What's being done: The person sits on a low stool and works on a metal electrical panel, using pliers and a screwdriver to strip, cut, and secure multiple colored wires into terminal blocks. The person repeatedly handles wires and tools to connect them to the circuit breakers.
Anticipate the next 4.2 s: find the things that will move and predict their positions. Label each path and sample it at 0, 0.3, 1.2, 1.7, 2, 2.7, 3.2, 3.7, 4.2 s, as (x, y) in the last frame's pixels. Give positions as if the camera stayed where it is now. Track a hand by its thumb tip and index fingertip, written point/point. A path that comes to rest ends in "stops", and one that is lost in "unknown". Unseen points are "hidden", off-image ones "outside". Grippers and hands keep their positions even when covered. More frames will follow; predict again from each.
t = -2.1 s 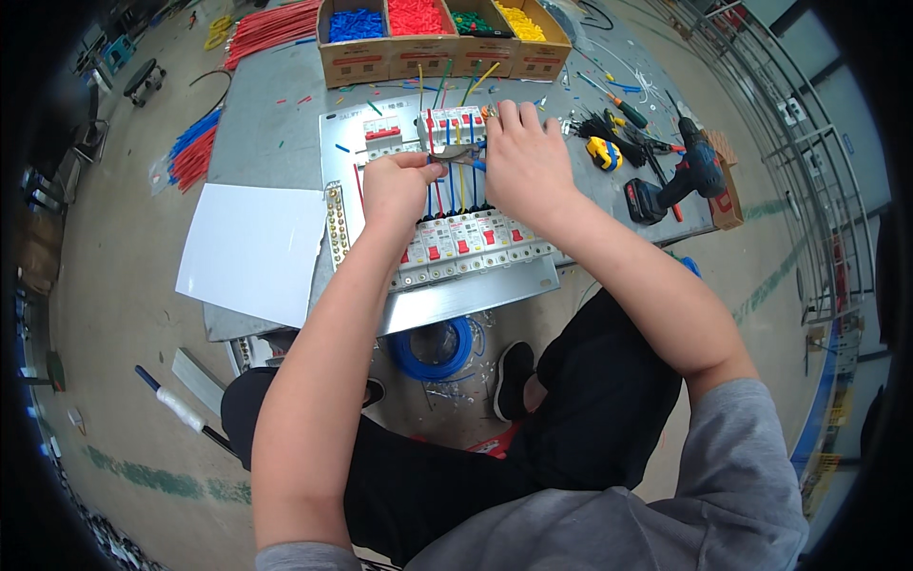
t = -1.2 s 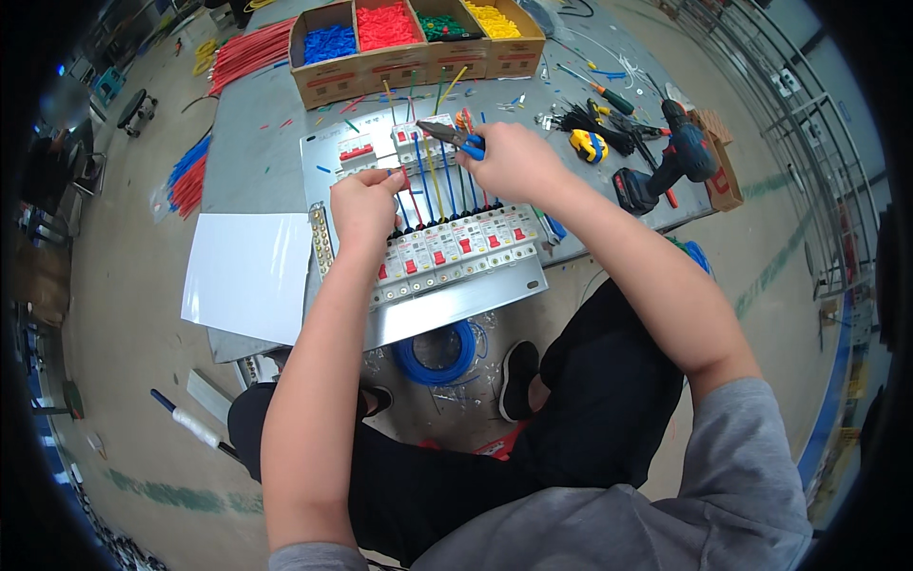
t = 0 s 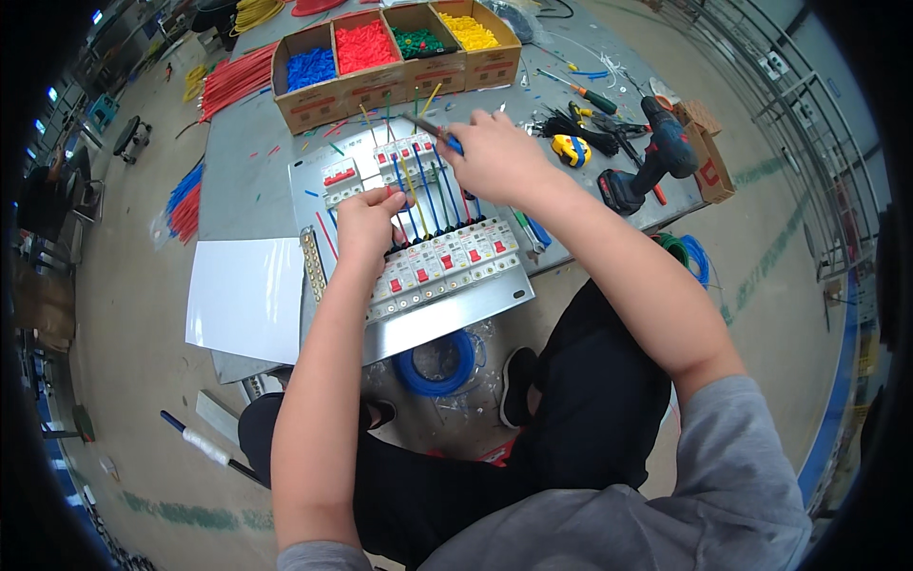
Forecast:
blue-handled cutting pliers: (442, 136) (443, 161) (442, 170) (438, 174) (440, 174) (468, 123) (490, 99) (451, 151) (443, 168)
right hand: (442, 149)/(453, 137) (469, 164)/(458, 142) (465, 183)/(467, 157) (467, 185)/(462, 159) (472, 171)/(465, 145) (472, 142)/(487, 141) (479, 107)/(493, 121) (481, 167)/(461, 137) (470, 186)/(462, 158)

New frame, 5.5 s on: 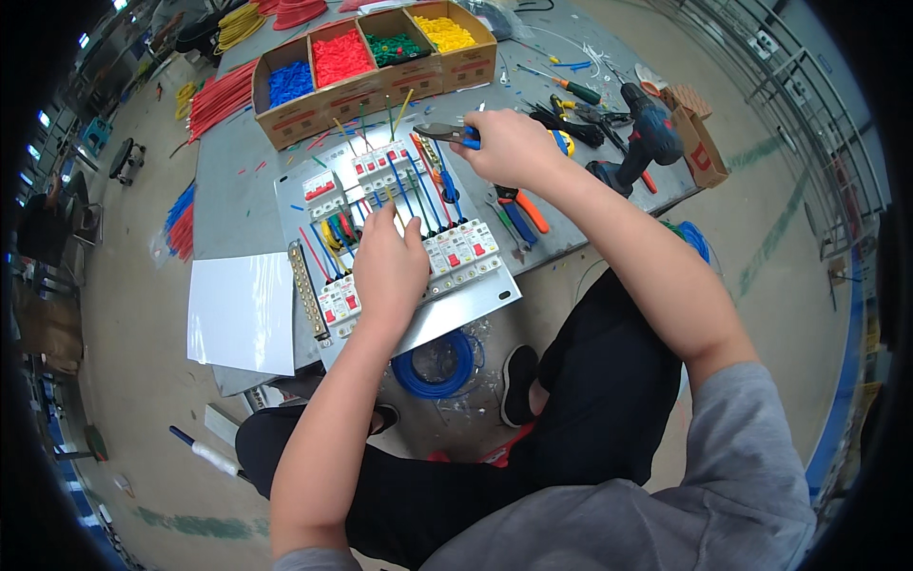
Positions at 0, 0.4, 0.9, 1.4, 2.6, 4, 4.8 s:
blue-handled cutting pliers: (459, 136) (481, 120) (448, 159) (441, 168) (440, 151) (460, 149) (446, 166)
left hand: (412, 220)/(393, 208) (403, 191)/(408, 202) (405, 194)/(411, 195) (406, 194)/(407, 187) (406, 194)/(408, 190) (418, 188)/(425, 191) (419, 187)/(425, 188)
right hand: (456, 147)/(478, 142) (474, 138)/(492, 141) (487, 170)/(459, 142) (472, 184)/(457, 156) (460, 156)/(461, 141) (494, 155)/(476, 134) (482, 169)/(463, 146)

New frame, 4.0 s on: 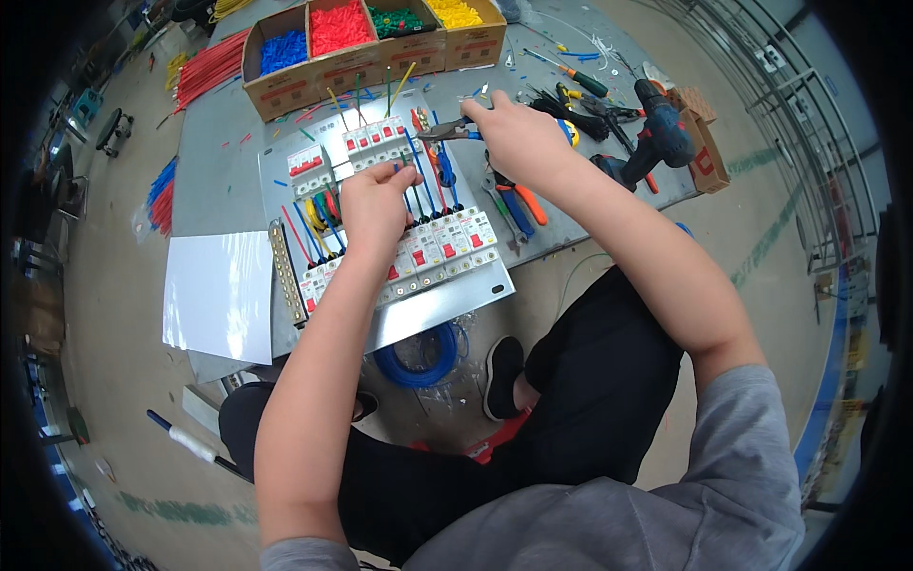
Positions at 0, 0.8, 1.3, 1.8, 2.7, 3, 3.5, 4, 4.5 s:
blue-handled cutting pliers: (459, 130) (443, 147) (446, 148) (456, 123) (463, 130) (451, 141) (451, 142) (452, 144) (480, 105)
left hand: (411, 169)/(417, 173) (412, 168)/(418, 169) (413, 169)/(419, 172) (412, 187)/(402, 178) (416, 168)/(418, 168) (417, 170)/(421, 165) (419, 165)/(421, 162) (421, 166)/(425, 166) (425, 158)/(411, 151)
right hand: (494, 139)/(477, 115) (481, 153)/(463, 127) (470, 145)/(469, 129) (471, 134)/(480, 120) (500, 141)/(474, 109) (483, 153)/(471, 128) (479, 147)/(473, 128) (472, 141)/(472, 129) (496, 121)/(504, 103)

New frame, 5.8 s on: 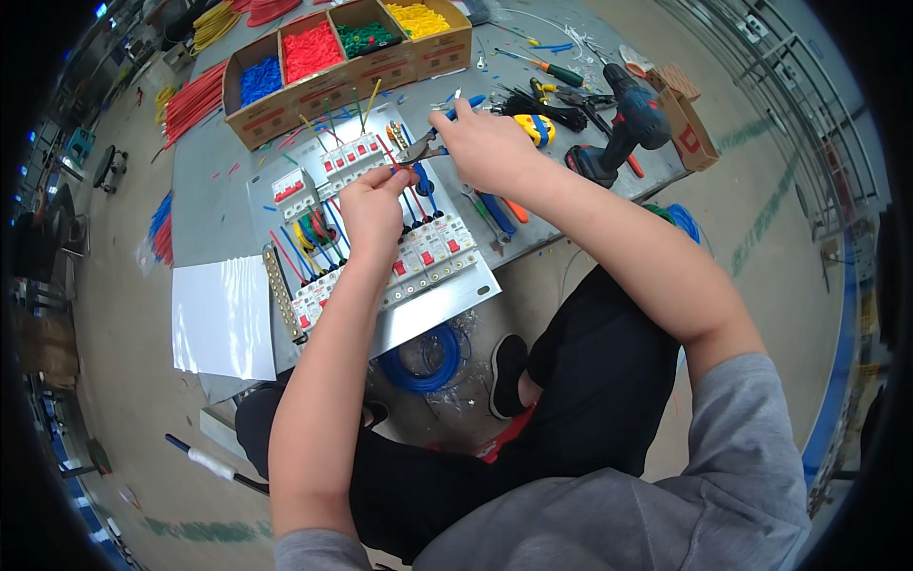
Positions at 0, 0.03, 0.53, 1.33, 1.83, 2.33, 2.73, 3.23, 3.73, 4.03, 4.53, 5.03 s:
blue-handled cutting pliers: (429, 143) (430, 143) (431, 149) (470, 112) (443, 119) (436, 138) (431, 142) (440, 143) (464, 103) (428, 116) (422, 127) (485, 116)
left hand: (404, 172)/(412, 170) (404, 171)/(412, 170) (407, 174)/(414, 172) (406, 170)/(409, 169) (402, 173)/(402, 172) (397, 168)/(401, 164) (401, 168)/(406, 165) (406, 168)/(408, 165) (390, 169)/(374, 158) (384, 196)/(355, 181) (356, 189)/(335, 185) (256, 229)/(245, 225)
right hand: (470, 153)/(444, 121) (471, 153)/(444, 120) (469, 157)/(448, 127) (475, 126)/(487, 115) (453, 136)/(450, 122) (474, 154)/(449, 123) (473, 153)/(441, 120) (459, 143)/(455, 121) (466, 121)/(481, 112) (446, 135)/(453, 124) (440, 146)/(448, 137) (491, 134)/(500, 128)

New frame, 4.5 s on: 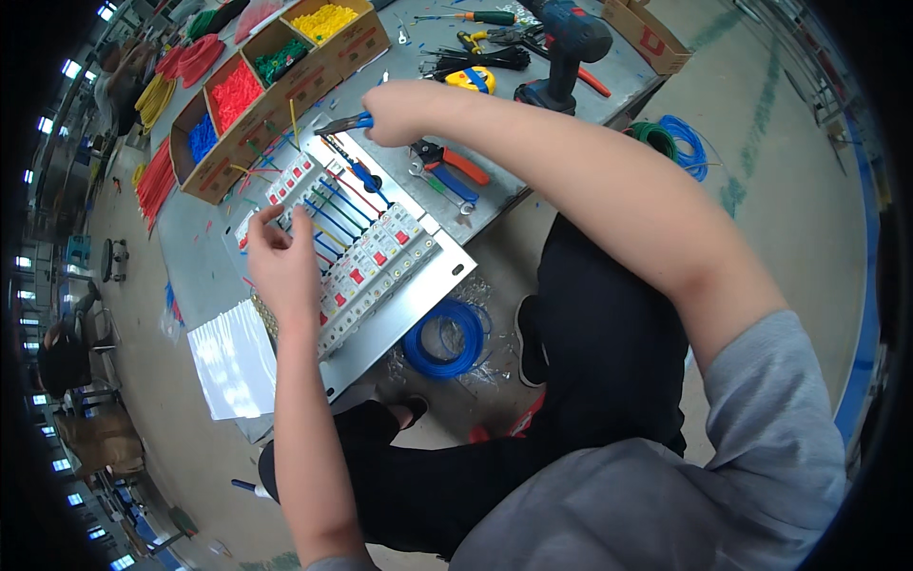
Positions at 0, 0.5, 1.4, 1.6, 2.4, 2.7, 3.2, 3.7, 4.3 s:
blue-handled cutting pliers: (354, 123) (415, 88) (430, 74) (391, 82) (371, 152) (370, 149) (355, 144) (350, 152) (358, 155)
left hand: (303, 211)/(285, 212) (234, 277)/(228, 274) (346, 222)/(341, 227) (340, 217)/(334, 220) (326, 192)/(329, 188) (326, 190)/(333, 183) (324, 185)/(336, 180) (327, 189)/(336, 183) (331, 188)/(339, 182)
right hand: (376, 135)/(385, 122) (426, 103)/(437, 93) (405, 84)/(428, 87) (367, 117)/(374, 91) (411, 143)/(377, 127) (405, 147)/(377, 127) (396, 145)/(369, 119) (390, 153)/(367, 130) (377, 135)/(366, 125)

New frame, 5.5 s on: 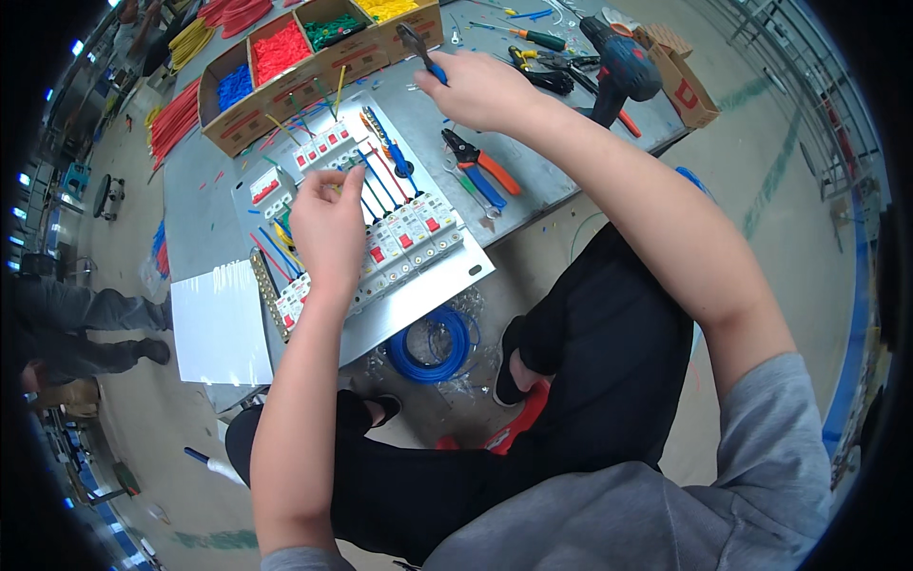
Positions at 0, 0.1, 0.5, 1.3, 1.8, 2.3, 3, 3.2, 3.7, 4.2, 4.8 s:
blue-handled cutting pliers: (429, 63) (412, 72) (398, 130) (395, 132) (396, 135) (413, 121) (419, 87) (418, 116) (409, 122) (411, 124) (425, 98)
left hand: (357, 176)/(340, 173) (366, 180)/(343, 176) (370, 159)/(374, 169) (376, 160)/(370, 158) (374, 162)/(376, 160) (372, 159)/(373, 162) (382, 157)/(389, 174) (385, 154)/(393, 169) (383, 153)/(387, 154) (388, 155)/(387, 153) (373, 143)/(375, 145)
right hand: (428, 81)/(433, 67) (426, 94)/(422, 79) (440, 133)/(412, 107) (434, 135)/(410, 109) (427, 133)/(418, 112) (430, 123)/(432, 109) (434, 104)/(427, 90) (452, 125)/(423, 103) (448, 127)/(413, 103) (445, 120)/(416, 101) (420, 120)/(423, 110)

